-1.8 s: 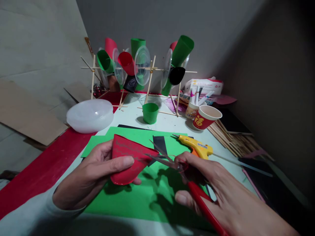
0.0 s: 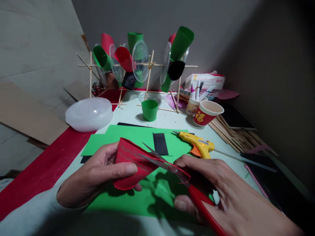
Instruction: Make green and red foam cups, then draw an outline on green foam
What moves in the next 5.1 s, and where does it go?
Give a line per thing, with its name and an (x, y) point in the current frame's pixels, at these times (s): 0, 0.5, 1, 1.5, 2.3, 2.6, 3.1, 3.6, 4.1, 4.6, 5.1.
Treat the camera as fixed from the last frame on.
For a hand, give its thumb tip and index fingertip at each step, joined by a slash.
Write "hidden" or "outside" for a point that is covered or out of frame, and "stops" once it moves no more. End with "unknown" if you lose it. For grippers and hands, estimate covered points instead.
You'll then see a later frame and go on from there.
red foam cup: (134, 164) (134, 164) (134, 165) (134, 166) (137, 169) (136, 170) (137, 172) (137, 172) (139, 176) (140, 178) (141, 181)
red-handled scissors: (190, 186) (190, 186) (190, 186) (190, 186) (188, 187) (189, 185) (186, 185) (187, 187) (187, 190) (185, 188) (183, 188)
left hand: (145, 164)/(141, 157) (146, 164)/(143, 155) (147, 166)/(142, 162) (145, 167)/(142, 163) (149, 171)/(147, 167) (148, 173)/(148, 168) (149, 174)/(148, 168) (152, 175)/(148, 171) (155, 180)/(148, 173) (155, 181)/(153, 173) (157, 185)/(153, 175)

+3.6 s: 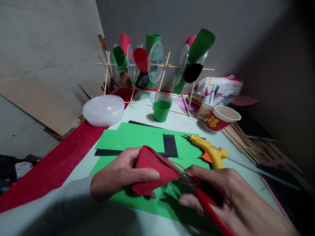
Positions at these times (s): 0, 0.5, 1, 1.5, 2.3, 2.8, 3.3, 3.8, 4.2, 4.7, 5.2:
red foam cup: (153, 170) (155, 175) (155, 176) (157, 179) (156, 181) (156, 182) (155, 178) (163, 173) (143, 167) (146, 164) (155, 159)
red-handled scissors: (199, 192) (199, 194) (197, 193) (196, 192) (195, 195) (193, 198) (207, 187) (226, 187) (226, 187) (213, 186) (225, 210)
left hand: (168, 175)/(161, 170) (171, 180)/(161, 173) (171, 181)/(166, 173) (173, 186)/(165, 175) (176, 189)/(168, 178) (173, 194)/(166, 179) (170, 203)/(166, 171) (161, 191)/(167, 140) (152, 186)/(163, 177) (149, 179)/(154, 154) (138, 152)/(142, 134)
right hand: (179, 201)/(192, 202) (179, 197)/(192, 202) (174, 202)/(190, 202) (174, 200)/(190, 201) (174, 201)/(190, 205) (170, 197)/(188, 205) (179, 188)/(198, 194) (190, 175)/(206, 183) (188, 176)/(202, 182) (182, 177)/(195, 182) (187, 224)/(195, 194)

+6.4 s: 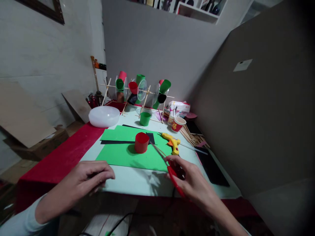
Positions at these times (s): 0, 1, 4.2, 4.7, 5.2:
red-handled scissors: (171, 172) (113, 123) (122, 134) (132, 142) (161, 134)
right hand: (164, 173)/(161, 165) (152, 147)/(146, 138) (136, 110)/(136, 106) (139, 147)/(139, 141) (168, 131)/(164, 134)

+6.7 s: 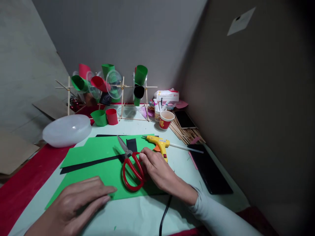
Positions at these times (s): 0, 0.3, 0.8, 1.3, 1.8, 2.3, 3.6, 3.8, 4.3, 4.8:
red-handled scissors: (131, 165) (137, 153) (144, 148) (137, 158) (134, 160) (133, 160) (147, 133) stops
green foam strip: (94, 154) (94, 154) (103, 149) (105, 151) (101, 151) (105, 157) (103, 162) (103, 164) (107, 167) (109, 162)
left hand: (108, 194)/(115, 186) (118, 163)/(119, 159) (109, 156)/(109, 139) (106, 155)/(110, 138) (102, 143)/(100, 150) (101, 148)/(107, 150) (106, 151)/(103, 157) (106, 150)/(102, 158) (113, 161)/(109, 164) (104, 154)/(99, 159)
right hand: (140, 153)/(145, 163) (147, 144)/(148, 153) (151, 141)/(148, 139) (145, 149)/(142, 148) (143, 150)/(138, 150) (142, 150)/(136, 151) (151, 136)/(155, 133) (151, 138)/(154, 133) (124, 162)/(126, 164) (139, 156)/(152, 162)

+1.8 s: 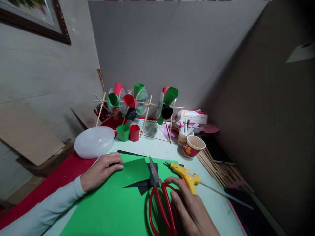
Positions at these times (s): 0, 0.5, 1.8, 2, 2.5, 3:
red-handled scissors: (159, 198) (159, 200) (174, 162) stops
green foam strip: (122, 174) (124, 181) (125, 191) (125, 194) (133, 207) (133, 197)
left hand: (124, 164)/(121, 170) (122, 170)/(126, 171) (128, 175)/(123, 182) (128, 176)/(122, 184) (134, 192)/(129, 195) (126, 180)/(119, 184)
right hand: (172, 189)/(163, 184) (171, 189)/(162, 186) (182, 169)/(183, 163) (182, 173)/(182, 164) (152, 205)/(150, 204) (165, 193)/(182, 208)

